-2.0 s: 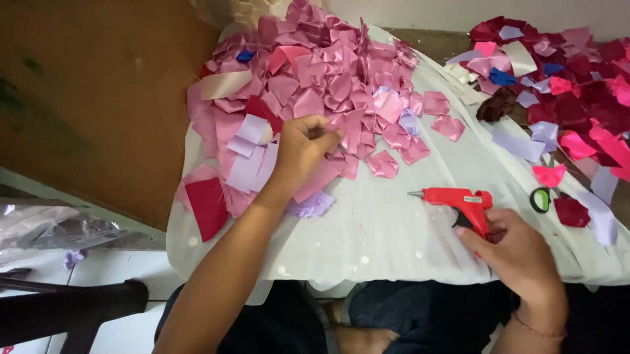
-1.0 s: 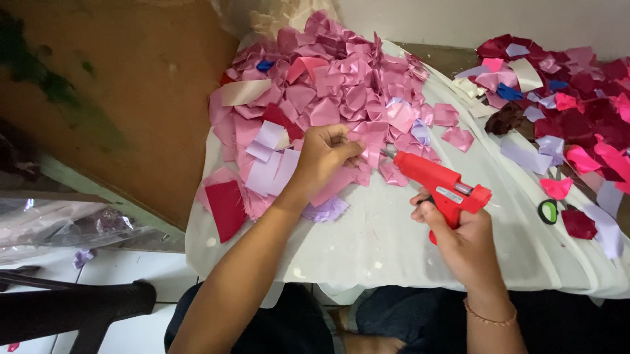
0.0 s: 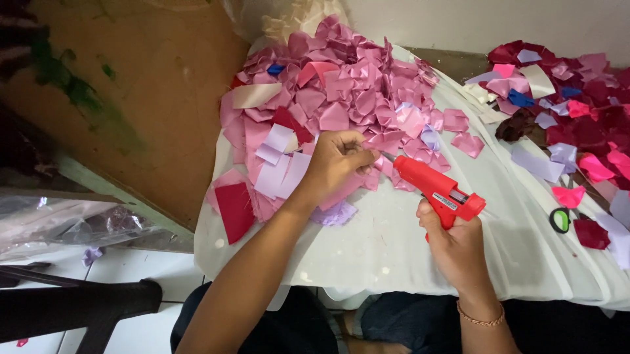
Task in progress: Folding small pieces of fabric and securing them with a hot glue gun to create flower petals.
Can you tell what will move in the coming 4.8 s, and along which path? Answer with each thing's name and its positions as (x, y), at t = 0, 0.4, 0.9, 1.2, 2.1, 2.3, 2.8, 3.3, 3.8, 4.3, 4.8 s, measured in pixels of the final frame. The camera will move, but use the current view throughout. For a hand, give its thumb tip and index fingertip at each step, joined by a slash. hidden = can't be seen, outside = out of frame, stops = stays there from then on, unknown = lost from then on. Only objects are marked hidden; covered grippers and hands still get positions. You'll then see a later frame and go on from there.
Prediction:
red hot glue gun: (439, 193) (442, 193) (453, 196) (483, 202) (482, 214) stops
pink satin fabric piece: (382, 148) (382, 148) (384, 150) (382, 146) (372, 133) (377, 137) (386, 142) (385, 141) (383, 144) stops
left hand: (375, 158)/(376, 156) (381, 155)/(374, 159) (379, 154)/(373, 157) (377, 148)/(367, 157) (365, 147)/(363, 148) (369, 150)/(369, 152) (378, 154)/(379, 153) (379, 153)/(379, 153) (379, 158)/(379, 154) (387, 164)/(384, 161) (387, 162)/(383, 160)
right hand: (426, 204)/(424, 213) (426, 206)/(439, 231) (436, 208)/(451, 235) (479, 206)/(454, 224) (370, 154)/(374, 151) (375, 156)/(377, 159) (381, 157)/(419, 134) (382, 159)/(416, 129) (382, 158)/(411, 129) (384, 164)/(408, 136) (384, 164)/(400, 139)

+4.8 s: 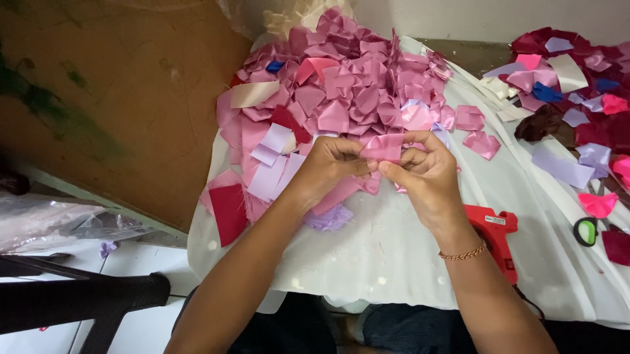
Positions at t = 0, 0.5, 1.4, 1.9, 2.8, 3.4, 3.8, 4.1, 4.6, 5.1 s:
pink satin fabric piece: (383, 148) (383, 149) (383, 150) (381, 149) (384, 148) (383, 144) (387, 142) (425, 123) (416, 123) (416, 123)
left hand: (380, 166)/(377, 164) (384, 177)/(382, 166) (369, 161)/(375, 154) (367, 157)/(370, 153) (375, 157)/(378, 149) (373, 155)/(375, 149) (368, 154)/(373, 144) (353, 138)/(358, 128) (346, 128)/(353, 132) (334, 118)/(335, 128)
right hand: (379, 167)/(398, 141) (381, 168)/(397, 138) (397, 152)/(392, 154) (395, 154)/(390, 153) (376, 171)/(395, 134) (400, 149)/(397, 147) (407, 147)/(404, 144) (436, 136)/(435, 130) (467, 129)/(489, 120) (350, 187)/(352, 165)

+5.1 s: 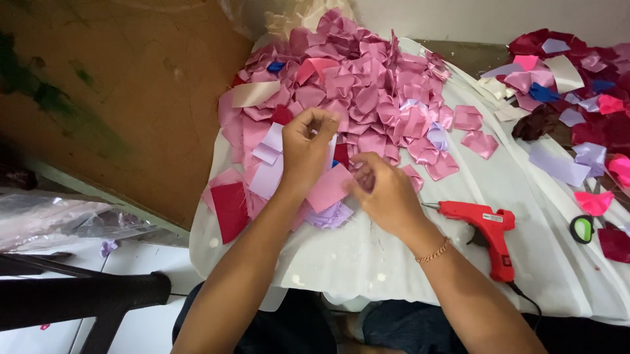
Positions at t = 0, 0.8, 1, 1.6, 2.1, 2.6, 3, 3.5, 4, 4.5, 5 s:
pink satin fabric piece: (331, 188) (386, 156) (385, 154) (388, 150) (379, 157) (381, 160) (378, 171) (376, 176) (379, 180) stops
left hand: (334, 117)/(335, 126) (376, 160)/(380, 130) (375, 159)/(377, 127) (361, 141)/(367, 127) (368, 145)/(372, 142) (378, 155)/(380, 146) (382, 163)/(380, 156) (380, 159)/(377, 156) (378, 165)/(379, 162) stops
right hand: (350, 185)/(352, 163) (405, 147)/(405, 141) (405, 144)/(410, 139) (412, 139)/(414, 137) (381, 153)/(383, 148) (381, 155)/(378, 153) (379, 154)/(379, 154) (378, 157)/(378, 147) (378, 155)/(378, 155) stops

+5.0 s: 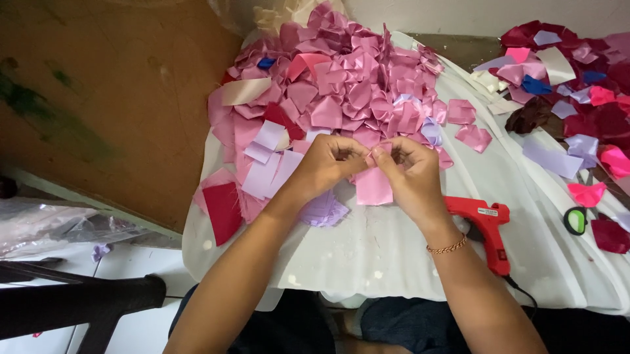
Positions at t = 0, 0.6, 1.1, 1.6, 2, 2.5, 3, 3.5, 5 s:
red hot glue gun: (482, 215) (482, 215) (482, 215) (500, 215) (517, 217) (456, 198) (437, 204) (431, 206) (470, 217)
right hand: (375, 149)/(372, 154) (384, 147)/(378, 149) (486, 219)/(504, 235) (511, 250)/(506, 245) (488, 245)/(489, 237) (423, 220)/(423, 206) (422, 213)/(412, 228) (419, 215)/(416, 242) (482, 215)/(494, 245)

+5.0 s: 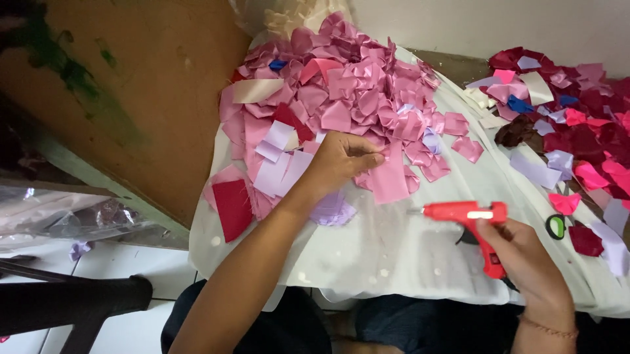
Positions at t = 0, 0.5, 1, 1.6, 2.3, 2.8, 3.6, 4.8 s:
left hand: (386, 159)/(385, 156) (386, 162)/(384, 161) (383, 172)/(388, 167) (383, 172)/(392, 169) (389, 168)/(393, 162) (387, 171)/(389, 169) (387, 168)/(391, 169) (380, 163)/(386, 162)
right hand: (480, 218)/(491, 246) (459, 164)/(465, 182) (391, 155)/(384, 157) (395, 165)/(389, 158) (395, 165)/(391, 155) (393, 164)/(390, 155) (399, 158)/(396, 149) (395, 156)/(395, 144)

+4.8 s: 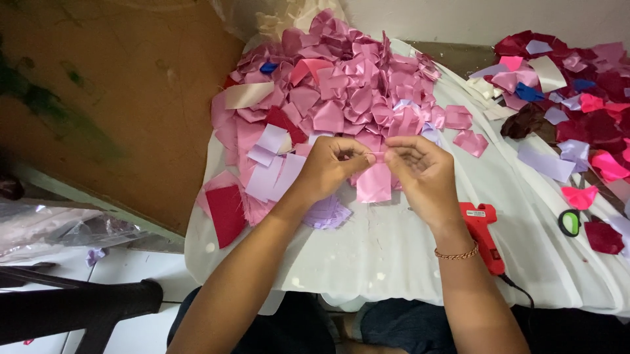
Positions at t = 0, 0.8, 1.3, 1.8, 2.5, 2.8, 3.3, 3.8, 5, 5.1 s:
pink satin fabric piece: (374, 180) (382, 182) (376, 180) (377, 180) (376, 148) (374, 145) (377, 136) (379, 141) stops
left hand: (371, 163)/(377, 162) (379, 172)/(382, 172) (378, 165)/(379, 167) (378, 167)/(380, 168) (366, 150)/(369, 151) (365, 144)/(366, 147) (371, 150)/(371, 147) (376, 162)/(372, 152) (372, 157)/(372, 156) (372, 166)/(371, 160)
right hand: (386, 155)/(386, 143) (382, 161)/(387, 139) (388, 155)/(390, 141) (384, 157)/(388, 134) (380, 162)/(404, 121) (372, 167)/(371, 161) (379, 156)/(387, 152) (379, 156)/(379, 151) (375, 157)/(378, 162) (378, 158)/(380, 163)

